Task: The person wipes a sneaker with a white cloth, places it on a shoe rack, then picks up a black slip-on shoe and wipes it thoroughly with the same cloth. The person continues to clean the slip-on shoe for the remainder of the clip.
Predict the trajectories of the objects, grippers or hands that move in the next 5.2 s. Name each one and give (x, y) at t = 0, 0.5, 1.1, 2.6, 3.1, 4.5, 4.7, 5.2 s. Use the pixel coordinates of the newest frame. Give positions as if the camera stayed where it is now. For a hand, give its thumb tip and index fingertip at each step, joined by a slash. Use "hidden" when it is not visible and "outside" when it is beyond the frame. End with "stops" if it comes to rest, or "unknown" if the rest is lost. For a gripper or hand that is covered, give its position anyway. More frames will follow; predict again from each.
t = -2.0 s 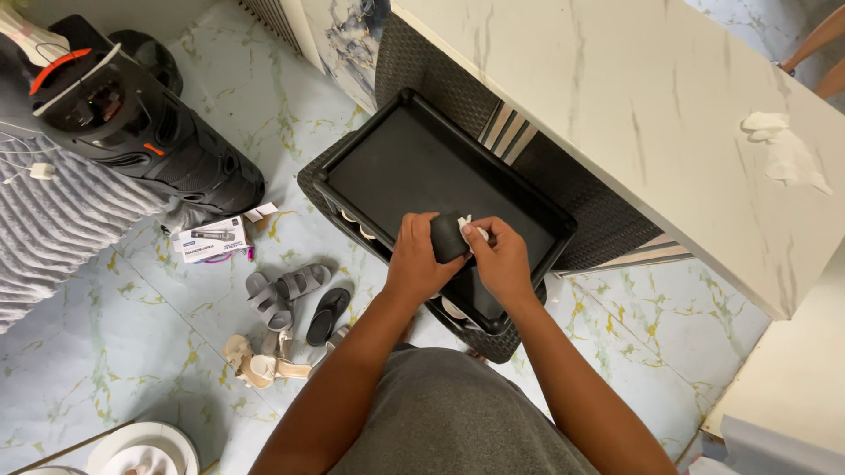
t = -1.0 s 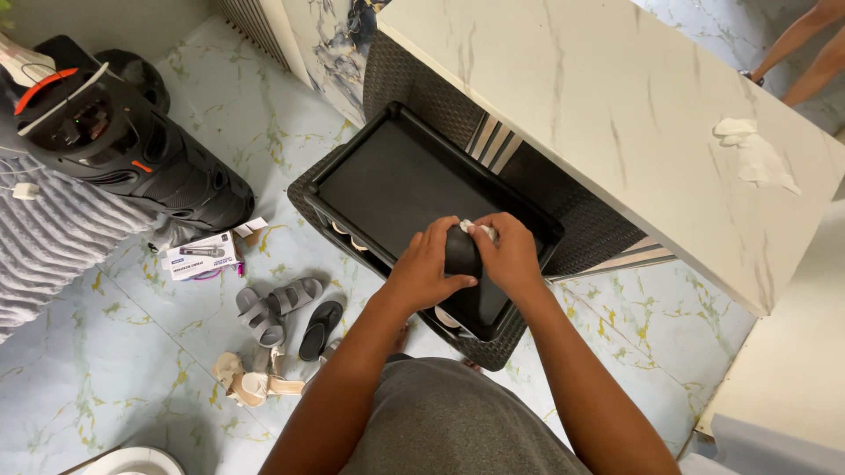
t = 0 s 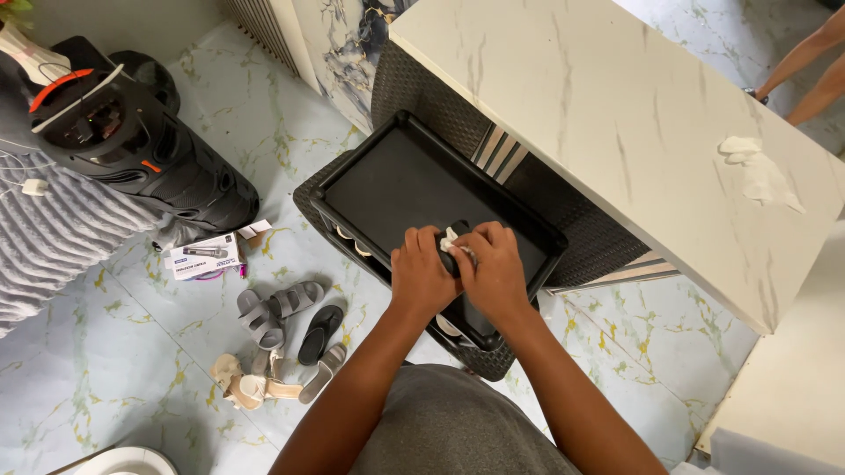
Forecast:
left hand: (466, 263)/(438, 232) (475, 279)/(443, 221) (468, 276)/(429, 237) stops
right hand: (453, 250)/(457, 245) (464, 232)/(467, 231) (455, 242)/(458, 242) (464, 240)/(464, 246) (467, 240)/(464, 247) (454, 246)/(455, 227) (459, 241)/(459, 232) (452, 255)/(453, 249)

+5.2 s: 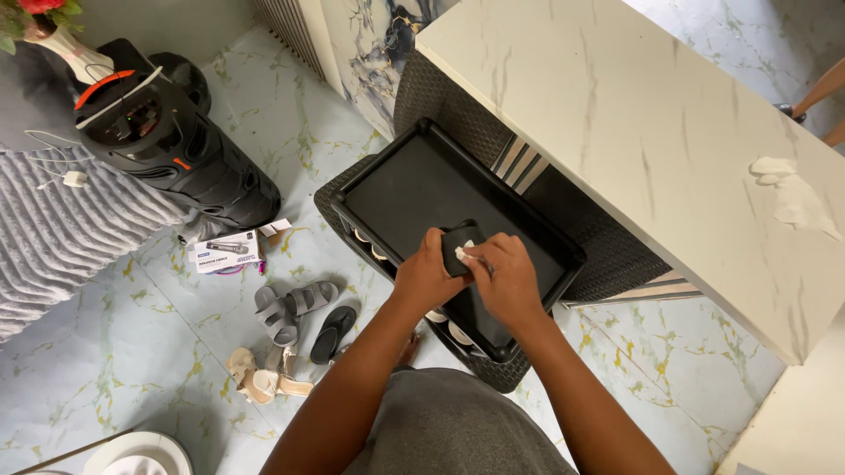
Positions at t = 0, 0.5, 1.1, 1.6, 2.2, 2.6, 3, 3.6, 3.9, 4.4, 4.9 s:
small crumpled white cloth: (465, 252) (461, 237) (461, 244) (472, 251) (473, 239) (475, 241) (490, 248) (494, 253) (489, 252) (486, 249) (487, 261)
left hand: (477, 279)/(444, 241) (481, 277)/(449, 240) (477, 276)/(447, 237) (481, 276)/(443, 241) (472, 281)/(435, 244) (475, 281)/(437, 245) (482, 280)/(445, 240) (481, 289)/(454, 241) (472, 288)/(450, 236) stops
right hand: (466, 259)/(467, 253) (468, 240)/(468, 232) (465, 252)/(466, 249) (476, 257)/(478, 253) (477, 239)/(475, 243) (480, 245)/(476, 248) (493, 254)/(489, 257) (497, 254)/(491, 259) (490, 260)/(485, 262) (490, 255)/(484, 257) (499, 269)/(486, 268)

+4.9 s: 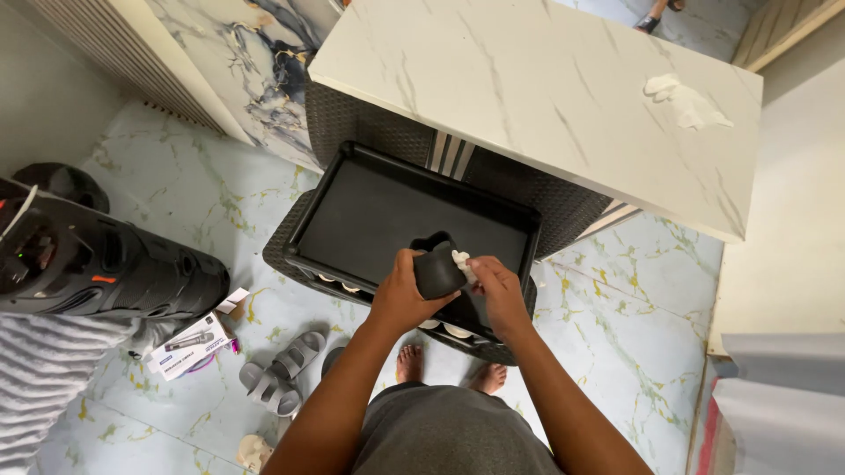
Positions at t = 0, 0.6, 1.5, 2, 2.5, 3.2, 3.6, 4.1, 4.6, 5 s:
black slip-on shoe: (438, 269) (437, 272) (435, 267) (434, 266) (429, 268) (445, 262) (453, 266) (457, 262) stops
small crumpled white cloth: (462, 261) (455, 254) (457, 254) (453, 242) (451, 253) (464, 240) (463, 236) (464, 234) stops
left hand: (458, 297)/(420, 256) (462, 299)/(421, 260) (459, 292)/(416, 254) (458, 292)/(415, 258) (455, 293)/(412, 263) (475, 280)/(422, 261) (479, 294)/(428, 256) (480, 285)/(448, 236) (479, 280)/(444, 234) (486, 283)/(443, 231)
right hand: (476, 264)/(464, 268) (462, 263)/(458, 263) (463, 265)/(459, 267) (457, 250)/(455, 253) (458, 263)/(455, 268) (470, 246)/(467, 251) (470, 243)/(468, 246) (472, 238)/(471, 242) (467, 241)/(472, 239) (464, 233)/(467, 231)

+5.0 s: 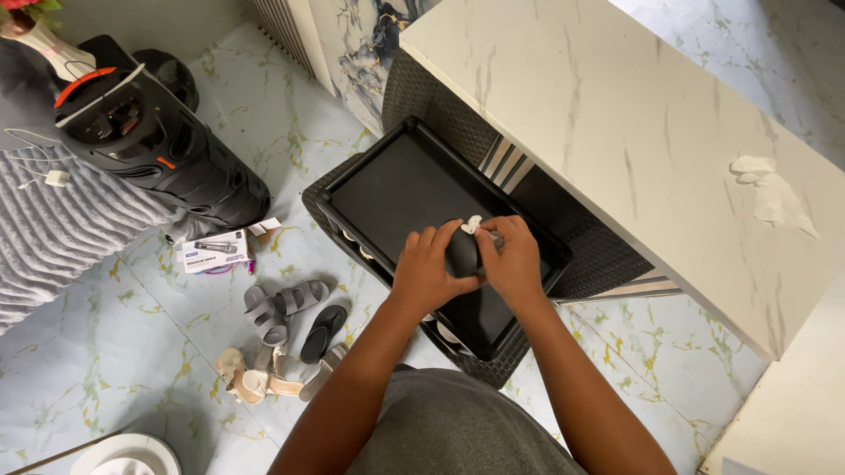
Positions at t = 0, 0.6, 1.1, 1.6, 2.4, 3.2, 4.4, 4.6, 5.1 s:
black slip-on shoe: (462, 252) (462, 243) (452, 242) (444, 245) stops
small crumpled white cloth: (473, 226) (466, 231) (456, 219) (446, 224) (448, 232) (470, 226) (465, 231) stops
left hand: (480, 286)/(458, 221) (480, 271)/(459, 221) (474, 260)/(449, 203) (464, 264)/(434, 204) (460, 268)/(424, 210) (461, 264)/(416, 220) stops
right hand: (477, 230)/(481, 230) (472, 242)/(476, 239) (460, 231)/(463, 225) (456, 231)/(456, 227) (458, 236)/(459, 235) (470, 230)/(465, 237) (467, 236)/(463, 242) (467, 247)/(463, 252) (468, 241)/(463, 249)

